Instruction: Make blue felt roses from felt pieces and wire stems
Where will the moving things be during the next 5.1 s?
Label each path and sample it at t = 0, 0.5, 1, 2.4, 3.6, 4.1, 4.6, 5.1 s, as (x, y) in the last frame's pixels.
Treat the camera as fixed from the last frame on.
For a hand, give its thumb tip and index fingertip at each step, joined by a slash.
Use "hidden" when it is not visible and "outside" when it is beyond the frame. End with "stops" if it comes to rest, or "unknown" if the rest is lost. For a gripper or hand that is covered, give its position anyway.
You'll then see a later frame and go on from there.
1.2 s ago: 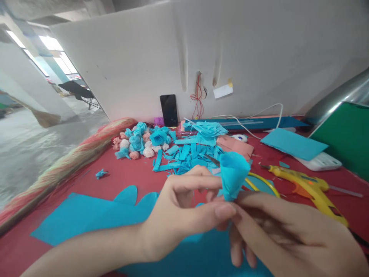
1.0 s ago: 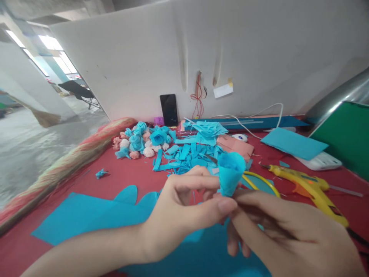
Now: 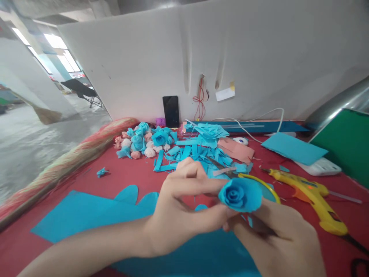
blue felt rose on a wire stem: (240, 195) (244, 190) (211, 198) (213, 179) (264, 134) (268, 132) (272, 130) (277, 128)
left hand: (245, 208)/(251, 208) (227, 205)/(231, 163) (215, 194)/(207, 193) (179, 144)/(178, 146) (191, 144)/(179, 164) (182, 150)/(179, 151) (190, 155)/(199, 155) (219, 171)/(234, 157)
right hand: (228, 202)/(230, 226) (228, 200)/(220, 209) unknown

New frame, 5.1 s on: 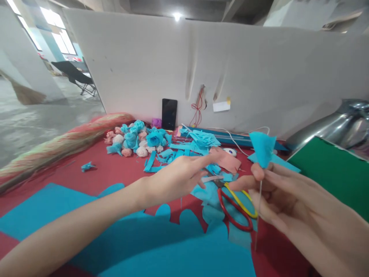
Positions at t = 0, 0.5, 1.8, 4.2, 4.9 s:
blue felt rose on a wire stem: (263, 148) (253, 153) (219, 194) (227, 187) (211, 186)
left hand: (210, 178)/(225, 167) (204, 145)/(200, 170) unknown
right hand: (259, 173)/(242, 185) (241, 179)/(230, 184) (225, 203)/(212, 193) (225, 192)/(222, 199) (225, 195)/(216, 191)

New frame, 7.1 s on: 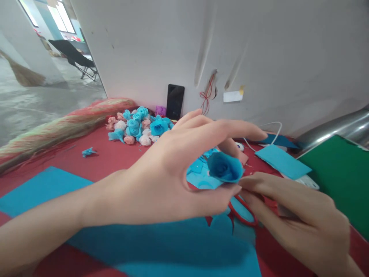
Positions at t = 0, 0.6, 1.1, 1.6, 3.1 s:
blue felt rose on a wire stem: (225, 168) (227, 174) (242, 189) (239, 197) (249, 153)
right hand: (247, 189)/(239, 190) (251, 190)/(243, 194) (259, 184)/(244, 188) (257, 185)/(245, 189) (248, 194)/(240, 201)

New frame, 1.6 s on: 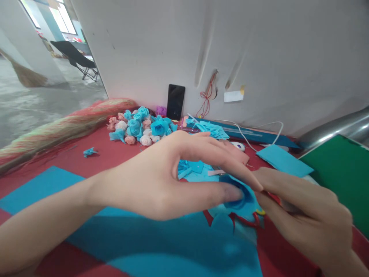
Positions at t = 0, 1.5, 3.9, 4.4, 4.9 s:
blue felt rose on a wire stem: (240, 197) (250, 152) (261, 172) (260, 173) (259, 175)
left hand: (243, 193)/(266, 195) (210, 157)/(229, 140) (268, 197)/(271, 202) (268, 198)/(265, 212) (271, 200)/(252, 213)
right hand: (257, 185)/(246, 189) (249, 194)/(241, 201) (258, 187)/(241, 159) unknown

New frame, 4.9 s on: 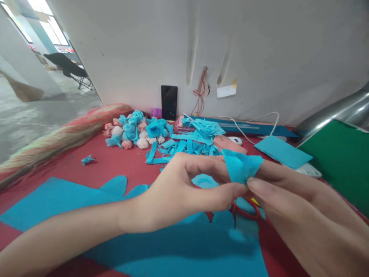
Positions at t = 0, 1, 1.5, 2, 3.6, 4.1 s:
blue felt rose on a wire stem: (242, 167) (241, 166) (237, 160) (239, 159) (249, 173) (253, 181)
left hand: (252, 190)/(236, 205) (250, 189)/(234, 200) (244, 180)/(230, 191) (243, 182)/(232, 190) (253, 199)/(230, 208) (249, 208)/(240, 219)

